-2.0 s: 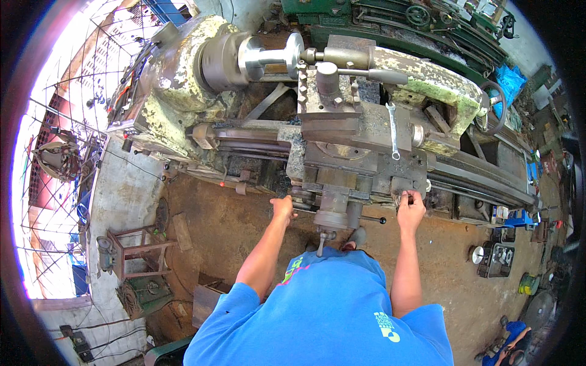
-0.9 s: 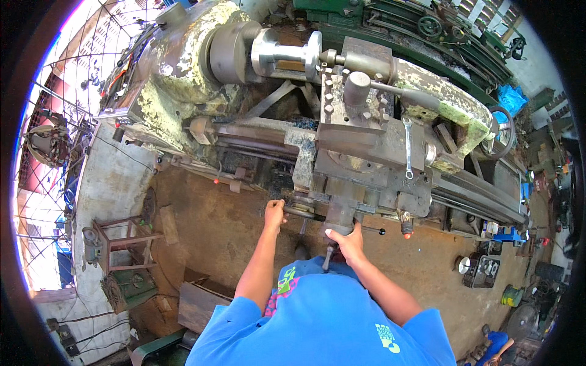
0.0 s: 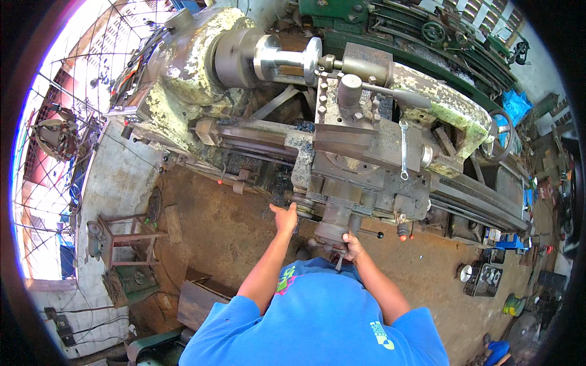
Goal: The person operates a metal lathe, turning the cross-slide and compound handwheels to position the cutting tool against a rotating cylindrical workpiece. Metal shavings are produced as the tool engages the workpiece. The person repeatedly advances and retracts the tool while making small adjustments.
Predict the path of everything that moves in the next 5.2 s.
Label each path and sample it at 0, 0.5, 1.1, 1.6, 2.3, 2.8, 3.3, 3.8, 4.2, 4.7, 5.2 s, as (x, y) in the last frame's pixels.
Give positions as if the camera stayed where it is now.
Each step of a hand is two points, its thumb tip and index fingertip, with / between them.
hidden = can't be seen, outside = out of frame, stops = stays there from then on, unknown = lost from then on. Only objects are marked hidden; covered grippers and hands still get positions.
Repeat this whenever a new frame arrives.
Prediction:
dark metal carriage handwheel: (302, 215) (300, 215) (297, 214) (298, 214) (299, 215) (303, 216) (303, 217) (295, 214) (291, 211) (305, 215) (305, 217)
left hand: (294, 205)/(271, 206) (291, 204)/(273, 208) (290, 206)/(266, 207) (289, 204)/(281, 207) (289, 203)/(278, 205) (291, 202)/(274, 203) (291, 203)/(275, 204) (287, 202)/(280, 204) (283, 199)/(283, 204) (294, 205)/(270, 207) (295, 205)/(271, 206)
right hand: (344, 235)/(334, 224) (382, 232)/(379, 234) (372, 232)/(369, 234) (417, 212)/(417, 212) (400, 205)/(403, 205) stops

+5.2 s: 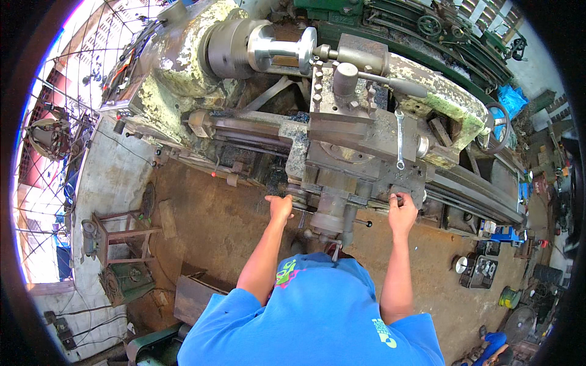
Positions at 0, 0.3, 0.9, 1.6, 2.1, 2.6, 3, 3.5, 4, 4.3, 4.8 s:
left hand: (290, 196)/(266, 197) (289, 196)/(270, 197) (289, 196)/(264, 198) (287, 195)/(266, 197) (286, 195)/(273, 197) (285, 195)/(274, 197) (275, 195)/(274, 197) (286, 194)/(269, 201) stops

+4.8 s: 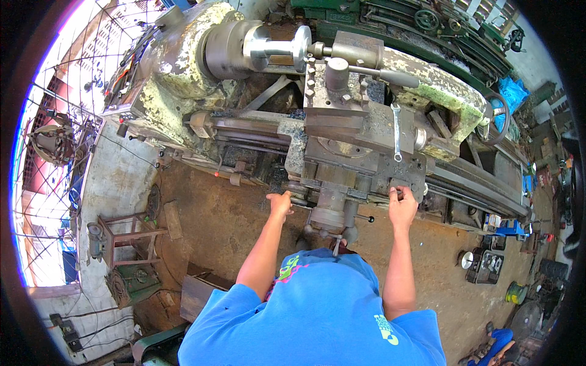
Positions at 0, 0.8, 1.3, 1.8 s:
left hand: (288, 193)/(275, 196) (240, 220)/(228, 213) (291, 192)/(270, 198) (290, 193)/(275, 197)

